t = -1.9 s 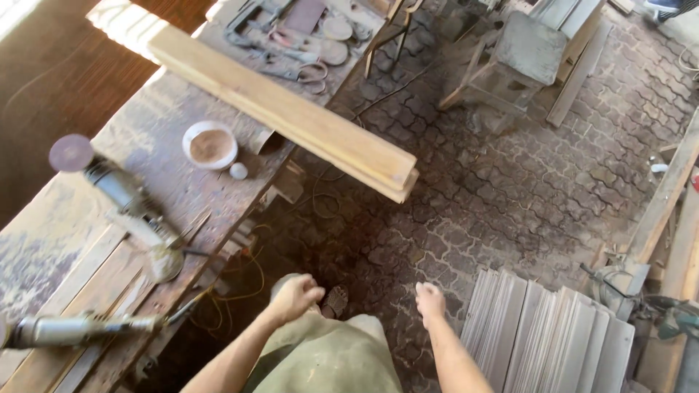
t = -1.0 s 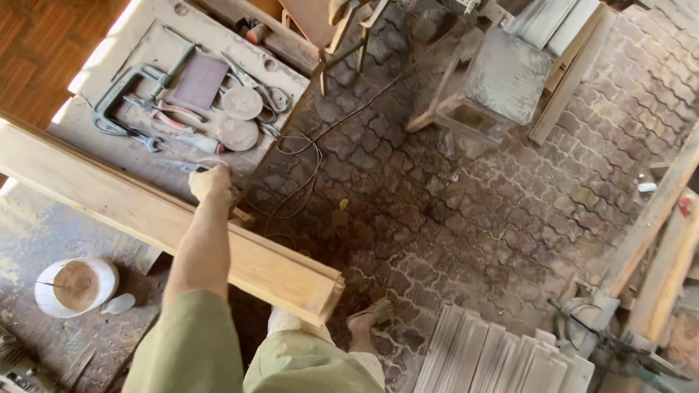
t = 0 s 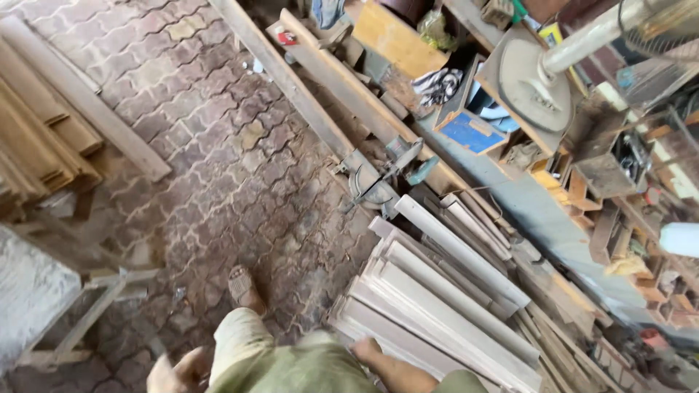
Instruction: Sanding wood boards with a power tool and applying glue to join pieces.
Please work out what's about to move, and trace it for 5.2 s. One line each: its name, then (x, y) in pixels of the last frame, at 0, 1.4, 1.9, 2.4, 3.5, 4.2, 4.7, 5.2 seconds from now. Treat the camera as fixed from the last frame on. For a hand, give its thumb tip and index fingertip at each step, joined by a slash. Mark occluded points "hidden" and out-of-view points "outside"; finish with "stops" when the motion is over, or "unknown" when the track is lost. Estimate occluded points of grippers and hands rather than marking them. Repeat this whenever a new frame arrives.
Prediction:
maroon sandpaper roll: (406, 9) outside outside (377, 76) outside outside outside hidden
right hand: (352, 348)/(357, 357) outside/(414, 3) (365, 53)/(370, 60) (318, 122)/(311, 125) outside outside outside outside

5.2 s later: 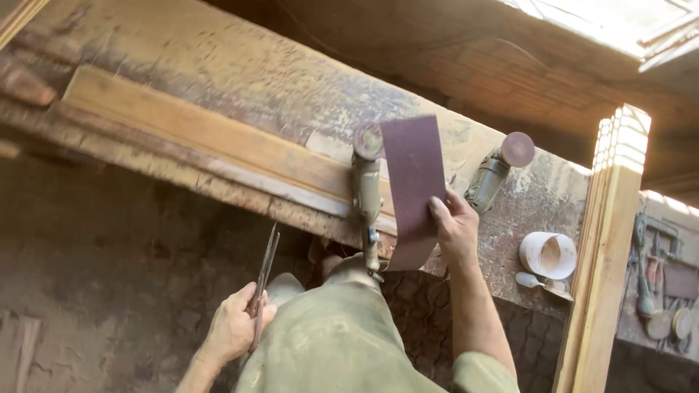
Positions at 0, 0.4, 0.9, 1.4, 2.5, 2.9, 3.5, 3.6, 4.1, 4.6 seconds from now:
large metal scissors: (262, 286) (296, 211) (308, 186) (326, 170) (359, 159) (359, 163) (358, 164) (359, 163) (360, 168) (367, 167)
maroon sandpaper roll: (415, 188) (394, 188) (394, 178) (394, 169) (392, 169) (393, 168) (389, 171) (389, 170) (386, 171) (385, 178)
left hand: (273, 311)/(266, 309) (292, 240)/(282, 236) (302, 207)/(294, 206) (305, 192)/(303, 193) (343, 179)/(344, 182) (339, 182)/(341, 184) (337, 184)/(337, 183) (334, 185)/(336, 184) (335, 187)/(338, 186) (347, 186)/(343, 186)
right hand: (432, 203)/(433, 185) (405, 183)/(409, 176) (404, 178)/(407, 170) (407, 173)/(411, 165) (404, 174)/(408, 166) (403, 173)/(408, 165) (403, 176)/(406, 167) (403, 176)/(405, 166) (398, 176)/(399, 165) (393, 178)/(395, 168)

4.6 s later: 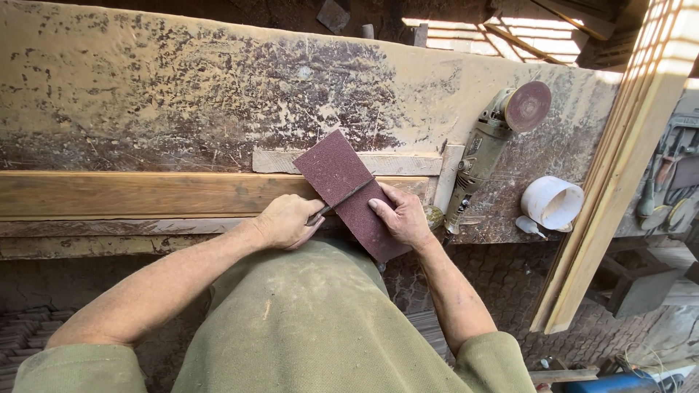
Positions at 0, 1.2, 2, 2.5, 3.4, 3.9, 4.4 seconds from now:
large metal scissors: (336, 203) (327, 233) (313, 309) (453, 240) (500, 217) stops
maroon sandpaper roll: (360, 203) (348, 275) outside outside outside outside outside
square piece of sandpaper: hidden (301, 230) (289, 190) stops
left hand: (319, 225)/(315, 221) (322, 260)/(309, 264) (306, 350)/(296, 339) (458, 278)/(445, 276) outside/(450, 390) outside outside
right hand: (370, 204)/(369, 183) (351, 258)/(346, 238) (380, 369)/(383, 353) outside/(505, 390) outside outside outside

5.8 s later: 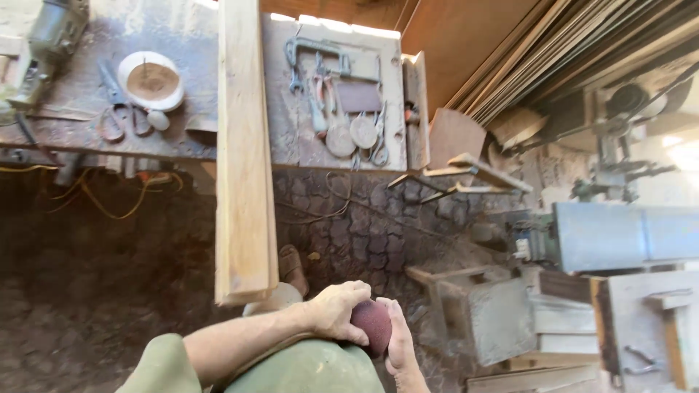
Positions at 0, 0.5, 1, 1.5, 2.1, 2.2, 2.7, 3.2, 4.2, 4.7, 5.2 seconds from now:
maroon sandpaper roll: (370, 325) (393, 239) (375, 186) (363, 95) (372, 98) stops
left hand: (361, 343)/(363, 304) (371, 233)/(371, 213) (352, 175)/(359, 192) (374, 239)/(357, 242) (310, 339)/(295, 341) (291, 357)/(277, 359) outside outside outside outside outside
right hand: (395, 308)/(376, 299) (398, 243)/(401, 223) (394, 196)/(387, 146) (366, 111)/(383, 101) (293, 246)/(289, 235) (261, 287)/(257, 273) (148, 197)/(155, 187) (151, 113)/(164, 116) outside outside outside

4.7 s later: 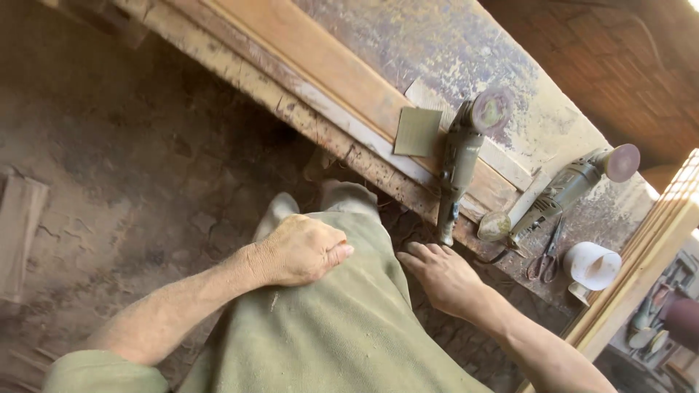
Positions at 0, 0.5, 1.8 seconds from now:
left hand: (350, 252)/(326, 260) (377, 169)/(361, 163) (429, 116)/(419, 117)
right hand: (419, 274)/(414, 269) (395, 154)/(398, 152) (431, 123)/(440, 103)

